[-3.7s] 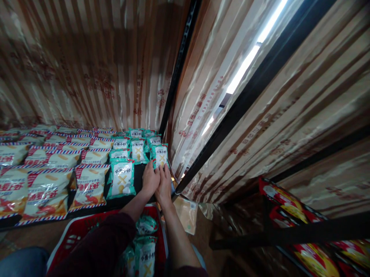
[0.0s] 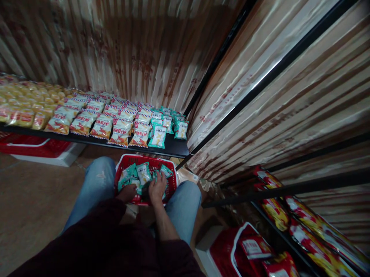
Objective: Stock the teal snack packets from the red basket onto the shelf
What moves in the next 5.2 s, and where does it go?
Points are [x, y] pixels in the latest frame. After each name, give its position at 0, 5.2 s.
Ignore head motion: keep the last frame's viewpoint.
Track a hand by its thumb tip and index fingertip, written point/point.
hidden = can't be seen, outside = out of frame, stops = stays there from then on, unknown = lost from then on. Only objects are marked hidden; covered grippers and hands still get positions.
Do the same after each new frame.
left hand: [135, 190]/[137, 193] [138, 175]/[140, 173]
right hand: [155, 182]/[156, 173] [142, 181]/[143, 174]

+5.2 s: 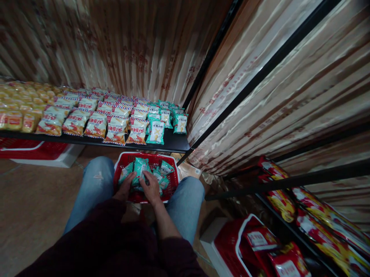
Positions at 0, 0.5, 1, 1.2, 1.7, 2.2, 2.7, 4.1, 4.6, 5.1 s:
teal snack packet: [140, 171] [144, 177] [148, 183] [150, 182] [144, 177] [147, 175] [151, 174] [148, 174] [147, 175] [143, 173]
left hand: [138, 174]/[140, 172] [145, 181]/[144, 177] [146, 188]/[147, 181] [147, 187]/[148, 182] [143, 178]/[143, 176] [141, 177]/[143, 173] [141, 177]/[142, 173] [143, 178]/[143, 178] [145, 180]/[144, 181] [141, 178]/[141, 178]
right hand: [141, 180]/[143, 172] [151, 174]/[157, 167] [156, 172]/[154, 171] [159, 171]/[156, 170] [156, 173]/[154, 170] [147, 176]/[150, 170] [152, 177]/[153, 171] [150, 176]/[150, 173] unknown

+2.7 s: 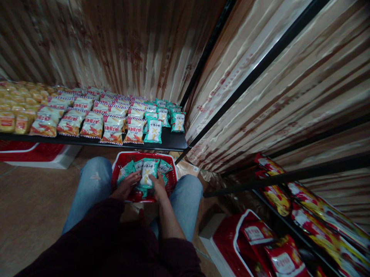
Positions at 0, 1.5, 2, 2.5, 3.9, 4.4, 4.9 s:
teal snack packet: [149, 173] [146, 173] [145, 174] [141, 172] [165, 162] [172, 150] [174, 141]
left hand: [139, 176]/[140, 172] [141, 178]/[141, 177] [143, 179]/[143, 180] [139, 177]/[139, 177] [163, 168]/[160, 163] [170, 155]/[169, 152] [171, 146]/[169, 143]

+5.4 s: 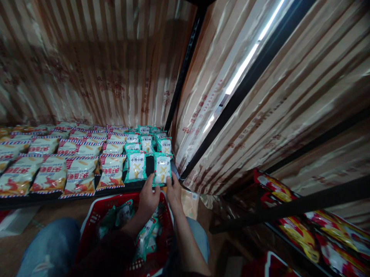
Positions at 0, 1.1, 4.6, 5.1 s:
teal snack packet: [162, 168] [154, 156] [151, 150] [151, 150]
left hand: [156, 186]/[154, 174] [160, 176]/[158, 164] unknown
right hand: [169, 177]/[169, 171] [162, 160]/[160, 156] [156, 161]/[153, 153] [153, 165]/[150, 158]

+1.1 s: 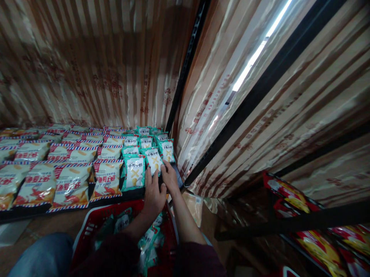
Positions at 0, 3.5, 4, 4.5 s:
teal snack packet: [154, 161] [151, 153] stops
right hand: [163, 165]/[161, 160] [156, 166]/[153, 157] [153, 170]/[149, 162] [158, 172]/[157, 164]

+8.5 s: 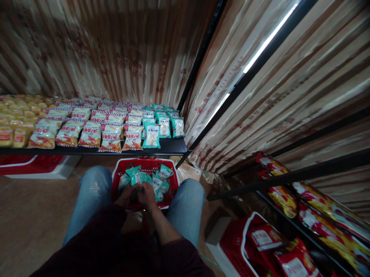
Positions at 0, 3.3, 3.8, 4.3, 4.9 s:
teal snack packet: [136, 179] [139, 182] [146, 180] [150, 177] [154, 175]
left hand: [142, 181]/[141, 180] [142, 191]/[140, 183] [139, 182]/[142, 179] [147, 186]/[143, 177] [151, 183]/[145, 174]
right hand: [140, 192]/[138, 186] [149, 184]/[146, 180] unknown

